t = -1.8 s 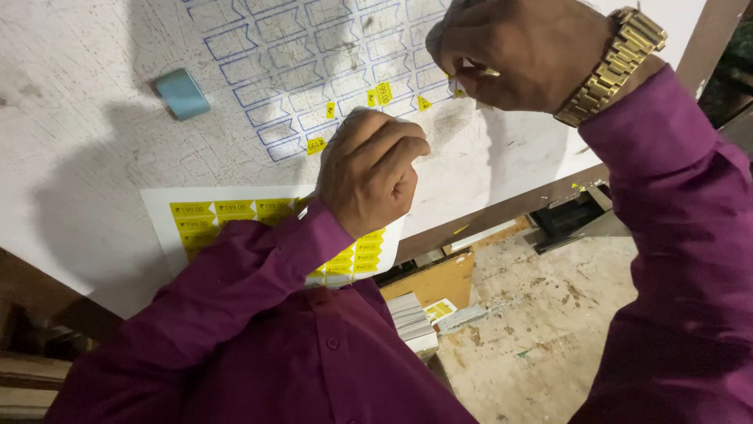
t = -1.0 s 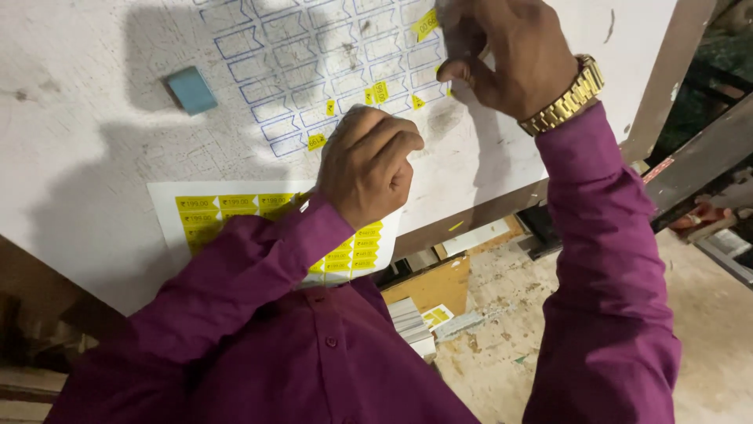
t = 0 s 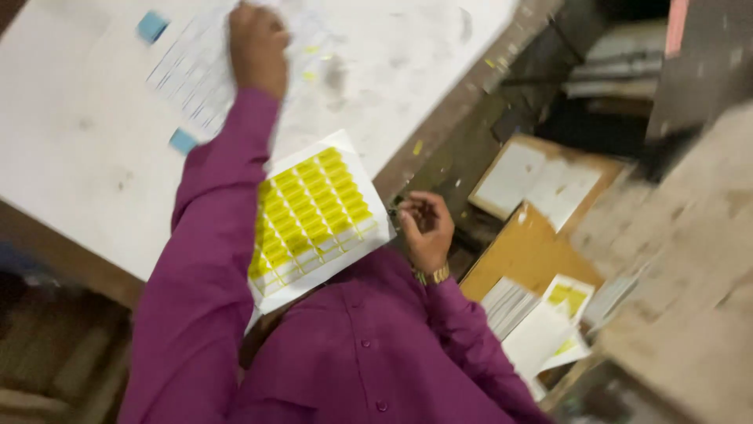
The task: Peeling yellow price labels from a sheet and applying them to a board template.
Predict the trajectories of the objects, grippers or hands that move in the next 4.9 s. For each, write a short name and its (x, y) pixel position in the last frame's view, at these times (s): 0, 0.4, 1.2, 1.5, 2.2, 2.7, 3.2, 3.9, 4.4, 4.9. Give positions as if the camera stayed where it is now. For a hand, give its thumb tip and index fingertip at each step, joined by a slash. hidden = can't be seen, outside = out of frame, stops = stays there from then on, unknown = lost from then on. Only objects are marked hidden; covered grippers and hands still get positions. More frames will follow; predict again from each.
sheet of yellow price labels: (304, 219) (304, 219) (304, 219) (304, 219) (304, 219) (308, 174) (291, 197) (288, 203) stops
yellow label scrap: (400, 206) (410, 222) (394, 263) (403, 268) (454, 158) (440, 178) stops
small yellow price label: hidden hidden hidden hidden hidden hidden hidden (364, 239) (344, 241) (370, 243)
left hand: (282, 33)/(278, 33) (373, 210)/(373, 203) (364, 247)/(372, 237) (358, 253)/(378, 242) (343, 230)/(336, 231) (335, 228)/(334, 226) (363, 242)/(364, 232) (359, 236)/(359, 231) (343, 240)/(342, 235) (357, 238)/(361, 230)
right hand: (406, 212)/(417, 195) (385, 212)/(396, 187) (374, 239)/(387, 211) (377, 241)/(395, 213) (418, 129)/(457, 108) (413, 164)/(429, 148) (368, 237)/(363, 219) (365, 238)/(373, 205) (372, 231)/(375, 207) (369, 231)/(373, 209)

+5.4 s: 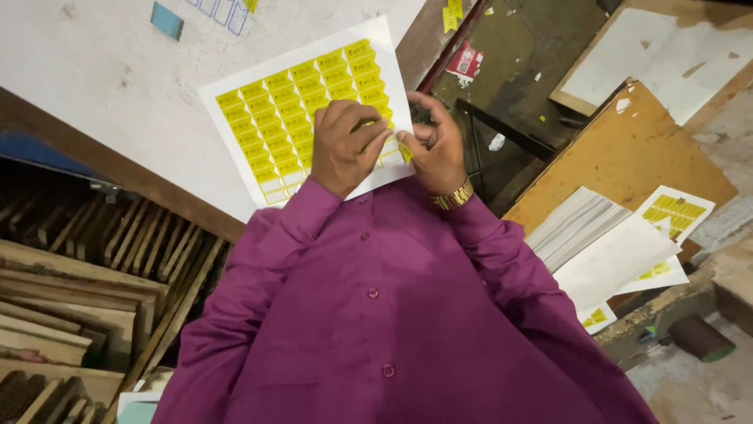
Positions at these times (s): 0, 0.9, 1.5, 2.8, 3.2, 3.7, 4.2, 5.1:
sheet of yellow price labels: (308, 117) (303, 116) (302, 117) (300, 122) (298, 120) (291, 122) (278, 120) (272, 116)
small yellow price label: (404, 152) (398, 153) (399, 154) (399, 152) (401, 149) (382, 133) (373, 134) (375, 130)
left hand: (388, 134)/(386, 125) (378, 127)/(374, 121) (373, 128)/(368, 121) (377, 129)/(374, 124) (372, 135)/(369, 131) (370, 142)/(366, 123) (375, 145)/(365, 115) (365, 146)/(374, 134)
right hand: (400, 133)/(409, 94) (396, 137)/(413, 88) (397, 137)/(414, 88) (396, 136)/(411, 87) (396, 135)/(411, 88) (390, 133)/(386, 120) (384, 134)/(383, 125) (380, 121)/(381, 120)

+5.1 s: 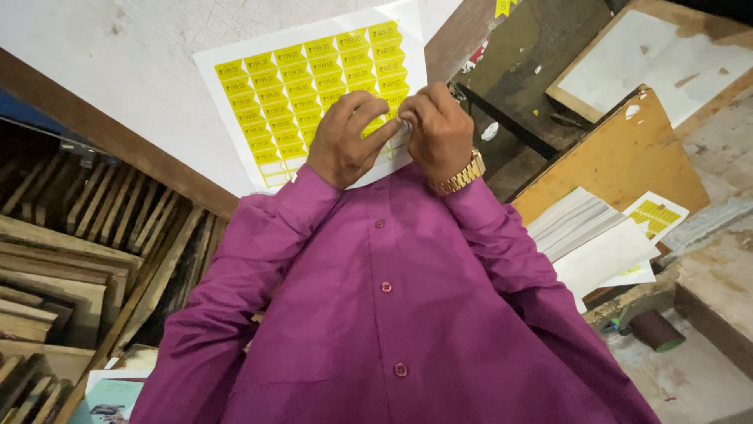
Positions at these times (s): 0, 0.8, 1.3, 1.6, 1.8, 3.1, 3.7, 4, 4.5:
sheet of yellow price labels: (313, 99) (329, 94) (331, 96) (328, 95) (328, 96) (321, 128) (316, 138) (303, 141) (303, 136)
small yellow price label: (400, 118) hidden hidden outside hidden hidden hidden hidden hidden
left hand: (386, 133)/(399, 122) (389, 126)/(392, 109) (383, 120)/(388, 110) (381, 118)/(387, 108) (382, 119)/(388, 110) (394, 151)/(393, 146) (383, 158)/(385, 148) (376, 155)/(375, 147) (367, 164)/(366, 157)
right hand: (406, 108)/(408, 108) outside/(516, 3) outside outside unknown

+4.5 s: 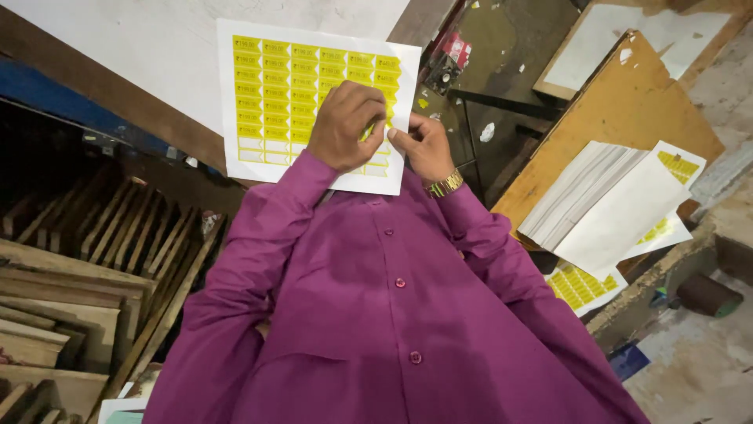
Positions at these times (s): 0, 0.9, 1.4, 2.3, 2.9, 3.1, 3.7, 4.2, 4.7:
left hand: (381, 123)/(381, 113) (376, 124)/(372, 115) (377, 129)/(375, 107) (373, 134)/(372, 101) (357, 137)/(365, 98) (354, 135)/(366, 98) (370, 125)/(373, 109) (365, 131)/(364, 111) (368, 124)/(365, 114)
right hand: (391, 133)/(387, 125) (392, 133)/(387, 127) (393, 123)/(415, 93) (398, 117)/(400, 121) (403, 120)/(399, 129) (388, 125)/(387, 133) outside (415, 121)/(412, 111) (388, 139)/(393, 99)

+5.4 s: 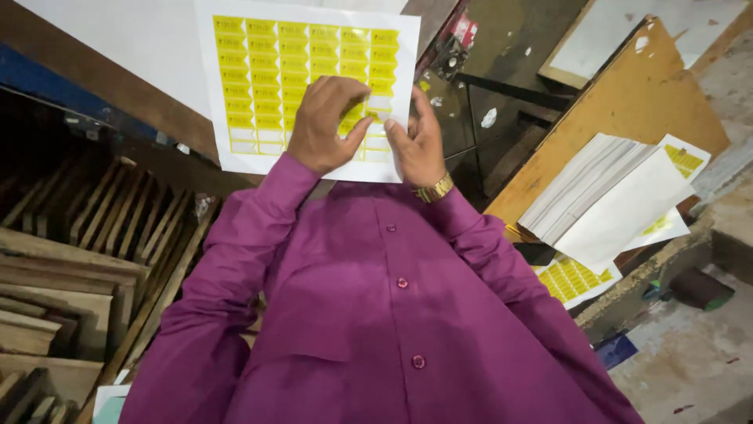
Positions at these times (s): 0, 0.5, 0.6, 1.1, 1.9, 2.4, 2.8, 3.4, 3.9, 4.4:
sheet of yellow price labels: (308, 92) (310, 94) (311, 92) (311, 85) (307, 85) (309, 87) (302, 92) (303, 94) (304, 88) (293, 92)
left hand: (369, 119)/(365, 98) (371, 123)/(365, 116) (372, 123)/(363, 114) (367, 120)/(363, 111) (365, 120)/(358, 115) (366, 114)/(358, 109) (364, 111)/(357, 107) (364, 104)/(352, 88) (353, 97)/(352, 87) (366, 100)/(359, 82)
right hand: (388, 125)/(403, 86) (390, 123)/(398, 86) (392, 125)/(401, 90) (392, 126)/(398, 93) (390, 120)/(394, 89) (391, 119)/(396, 87) (381, 118)/(386, 87) (381, 117)/(386, 87) (389, 108)/(391, 89) (390, 89)/(399, 60)

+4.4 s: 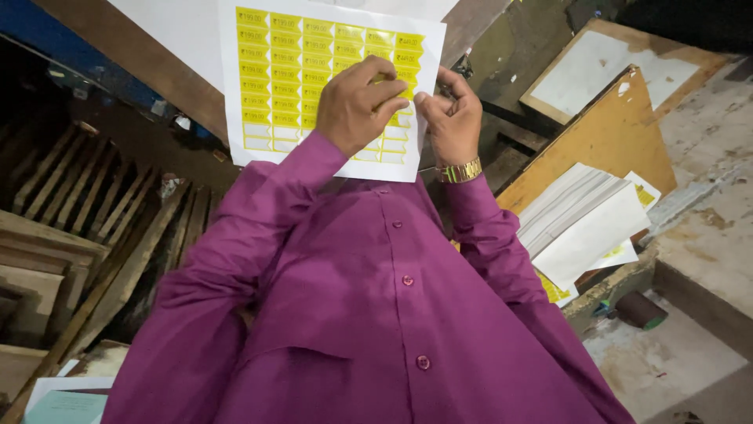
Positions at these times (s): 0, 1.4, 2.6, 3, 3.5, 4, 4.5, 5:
small yellow price label: hidden hidden (403, 86) (394, 85) (415, 87) (410, 117) (408, 142) (450, 97)
left hand: (404, 104)/(401, 85) (397, 89)/(401, 75) (387, 84)/(385, 76) (379, 78)/(386, 73) (386, 84)/(385, 64) (397, 115)/(392, 99) (401, 136)/(400, 116) (403, 138)/(404, 120)
right hand: (421, 96)/(432, 69) (421, 100)/(437, 61) (419, 96)/(447, 52) (403, 86)/(409, 87) (425, 91)/(423, 93) (414, 123)/(426, 97) (418, 146)/(424, 140) (428, 135)/(460, 94)

